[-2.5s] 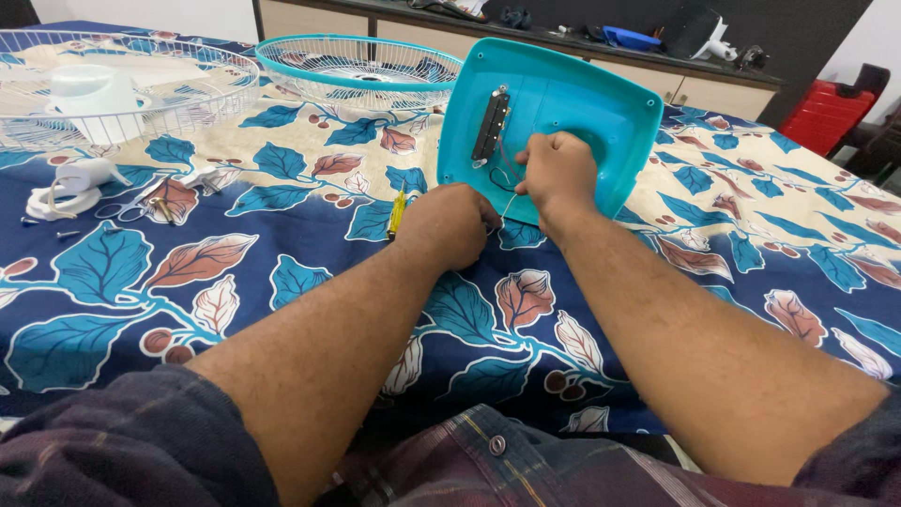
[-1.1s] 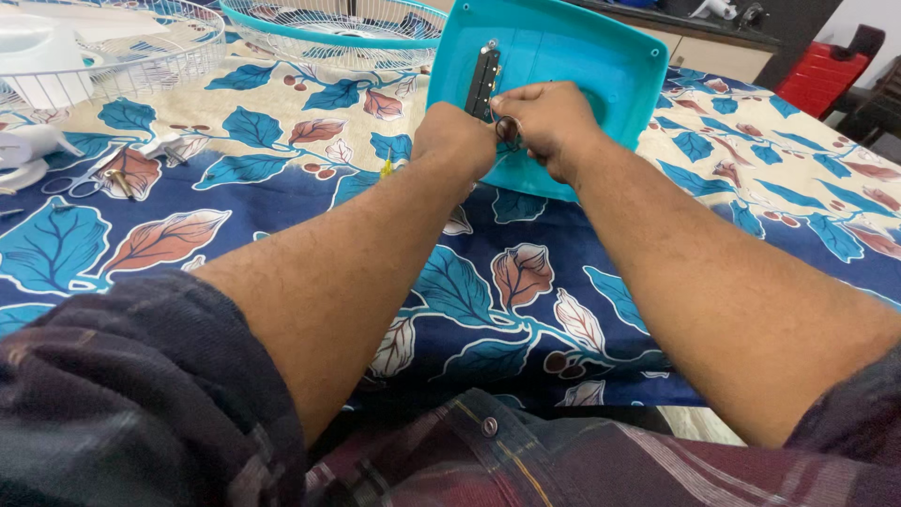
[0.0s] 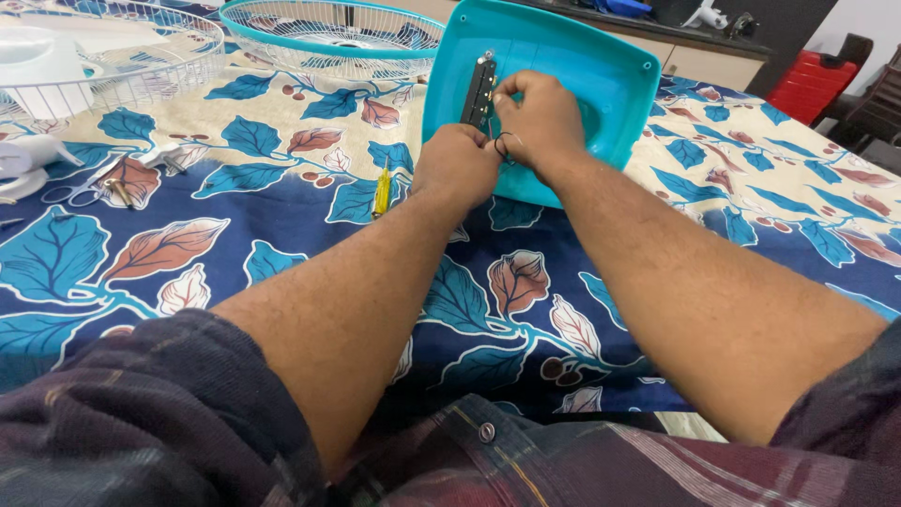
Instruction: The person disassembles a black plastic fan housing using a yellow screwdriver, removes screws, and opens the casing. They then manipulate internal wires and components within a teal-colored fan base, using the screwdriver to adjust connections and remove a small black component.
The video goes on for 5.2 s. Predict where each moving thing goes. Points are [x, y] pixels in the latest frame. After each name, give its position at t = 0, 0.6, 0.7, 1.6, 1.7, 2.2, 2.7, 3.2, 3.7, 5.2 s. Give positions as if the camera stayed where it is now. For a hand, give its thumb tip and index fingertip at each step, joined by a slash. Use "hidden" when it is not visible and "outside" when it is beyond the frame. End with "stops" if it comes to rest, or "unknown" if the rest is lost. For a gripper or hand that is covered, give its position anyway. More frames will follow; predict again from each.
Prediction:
grey cable with colored wires: [501, 145] [562, 139] [562, 140] [513, 179] [512, 180] [513, 180] [513, 184] [511, 187] [507, 193] [538, 172]
left hand: [507, 146]/[488, 156] [480, 192]/[478, 179] [468, 179]/[465, 155] [488, 160]/[486, 134] [492, 164]/[487, 133] [497, 167]/[493, 133] [500, 160]/[500, 137] [501, 168]/[497, 140] [499, 166]/[487, 146] [489, 219]/[476, 230]
right hand: [497, 99]/[498, 100] [497, 165]/[500, 165] [497, 183]/[502, 162] [496, 125]/[494, 122] [492, 128]/[492, 124] [491, 127]/[490, 124] [494, 128]/[491, 121] [493, 125]/[497, 124] [505, 127]/[501, 122] [512, 182]/[523, 193]

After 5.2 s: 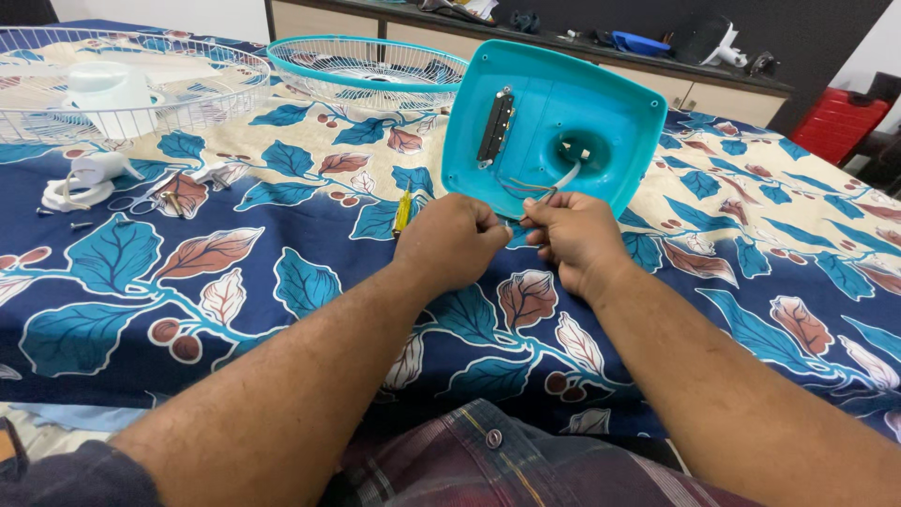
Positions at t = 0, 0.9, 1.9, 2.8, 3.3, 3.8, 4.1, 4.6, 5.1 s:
grey cable with colored wires: [550, 192] [542, 193] [548, 191] [553, 191] [555, 189] [564, 187] [567, 186] [562, 186] [577, 187]
left hand: [504, 233]/[491, 243] [483, 215]/[473, 216] [489, 208]/[466, 156] [513, 210]/[503, 211] [514, 203]/[504, 215] [504, 203]/[499, 204] [502, 205]/[495, 202] [514, 205]/[506, 206] [503, 195]/[498, 194]
right hand: [526, 201]/[536, 211] [520, 212]/[529, 215] [524, 213]/[539, 210] [530, 202]/[529, 209] [534, 193]/[534, 209] [542, 189]/[542, 205] [545, 186]/[544, 205] [538, 188]/[540, 206] [548, 182]/[548, 203]

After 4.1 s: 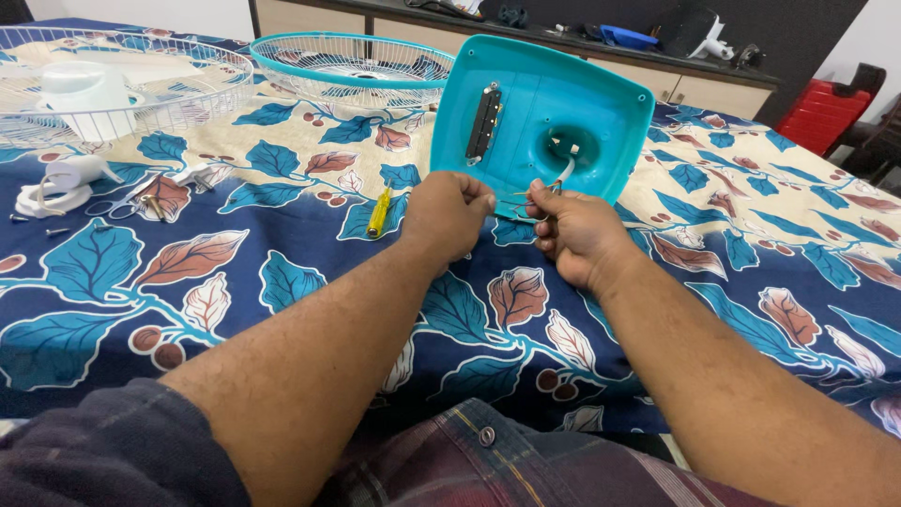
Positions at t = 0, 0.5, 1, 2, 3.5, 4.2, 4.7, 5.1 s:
left hand: [492, 203]/[485, 200] [504, 203]/[496, 204] [493, 193]/[488, 192] [503, 192]/[496, 197] [491, 174]/[481, 204] [482, 156]/[481, 207] [517, 198]/[507, 204] [501, 189]/[496, 205]
right hand: [535, 183]/[535, 202] [529, 186]/[530, 204] [539, 179]/[539, 201] [524, 187]/[526, 203] [520, 193]/[521, 205] [534, 181]/[529, 196] stops

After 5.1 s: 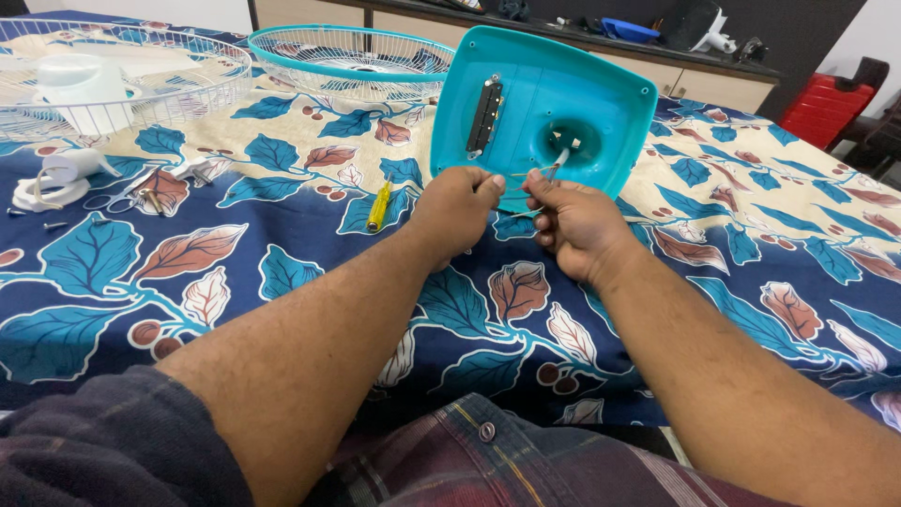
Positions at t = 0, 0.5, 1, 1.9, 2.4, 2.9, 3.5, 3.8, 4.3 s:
grey cable with colored wires: [553, 169] [560, 172] [578, 175] [574, 174] [576, 174] [577, 175] [580, 176] [579, 177] [568, 180]
left hand: [500, 182]/[496, 199] [508, 189]/[498, 202] [493, 183]/[485, 193] [525, 193]/[497, 208] [497, 189]/[490, 202] [489, 183]/[483, 196] [516, 184]/[508, 203] [510, 192]/[499, 201] [491, 190]/[484, 202]
right hand: [534, 173]/[529, 190] [540, 169]/[538, 187] [553, 164]/[546, 184] [543, 173]/[540, 186] [545, 170]/[543, 191] [547, 170]/[545, 190] [551, 169]/[547, 191] [548, 170]/[546, 190] [557, 171]/[540, 202]

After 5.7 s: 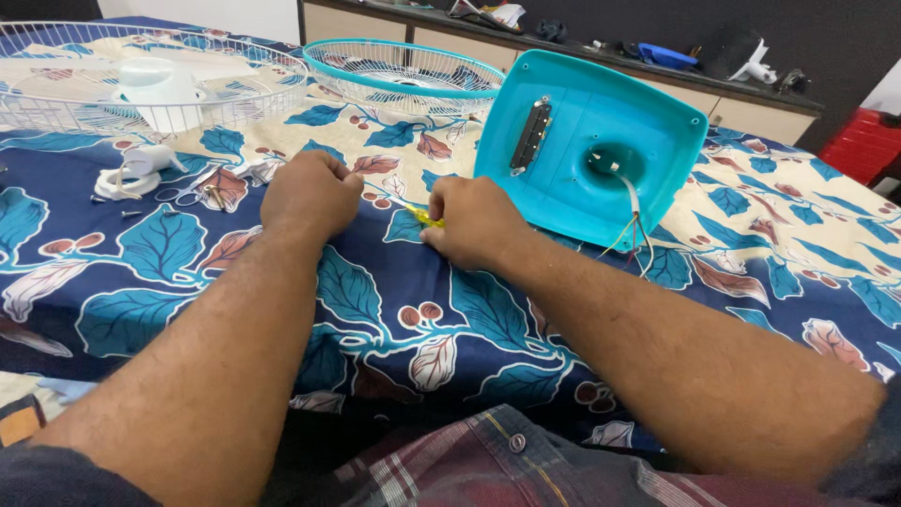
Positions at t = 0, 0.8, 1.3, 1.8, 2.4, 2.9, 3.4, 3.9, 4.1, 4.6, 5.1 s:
teal plastic fan base: [588, 151] [588, 151] [588, 151] [588, 151] [588, 151] [578, 148] [576, 149] [604, 161] [615, 156] [615, 156] [605, 170]
yellow screwdriver: [421, 215] [515, 141] [519, 140] [521, 134] [514, 121] [520, 79] [498, 80] [533, 142] [532, 147] [587, 176] [574, 165]
left hand: [353, 182]/[345, 184] [505, 194]/[499, 158] [506, 193]/[498, 154] [514, 173]/[508, 138] [503, 137]/[506, 113] [521, 59]/[495, 72] [470, 77]/[465, 79] [496, 126]/[503, 168] [501, 130]/[507, 178] [538, 175]/[495, 150] [502, 199]/[499, 180]
right hand: [425, 238]/[441, 221] [524, 138]/[509, 144] [524, 133]/[506, 140] [524, 124]/[506, 134] [648, 155]/[742, 138] [628, 190]/[648, 157] [632, 189]/[645, 160] [666, 188]/[714, 148] [671, 158]/[707, 142] [587, 173]/[567, 175] [568, 184]/[571, 160]

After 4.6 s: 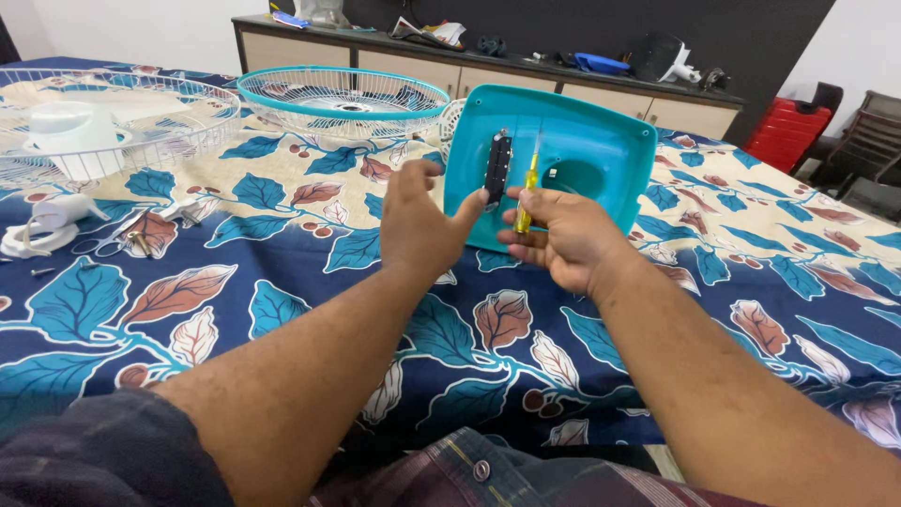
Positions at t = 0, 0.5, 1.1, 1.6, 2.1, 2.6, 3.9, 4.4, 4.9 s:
teal plastic fan base: [549, 172] [546, 186] [544, 187] [540, 188] [542, 188] [539, 179] stops
yellow screwdriver: [528, 194] [515, 185] [519, 175] [524, 181] [506, 169] [503, 167] [478, 168] [490, 175] [483, 171]
left hand: [480, 198]/[438, 177] [452, 222]/[448, 203] [448, 224]/[451, 202] [446, 227]/[451, 207] [448, 226]/[453, 208] [461, 192]/[429, 179] [480, 192]/[439, 173] [452, 144]/[426, 126] [502, 182]/[501, 153]
right hand: [526, 192]/[509, 195] [508, 204]/[511, 181] [523, 185]/[523, 166] [528, 163]/[501, 183] [515, 140]/[500, 153] [520, 133]/[504, 162] [495, 158]/[465, 164] [501, 153]/[486, 169] [494, 146]/[487, 161]

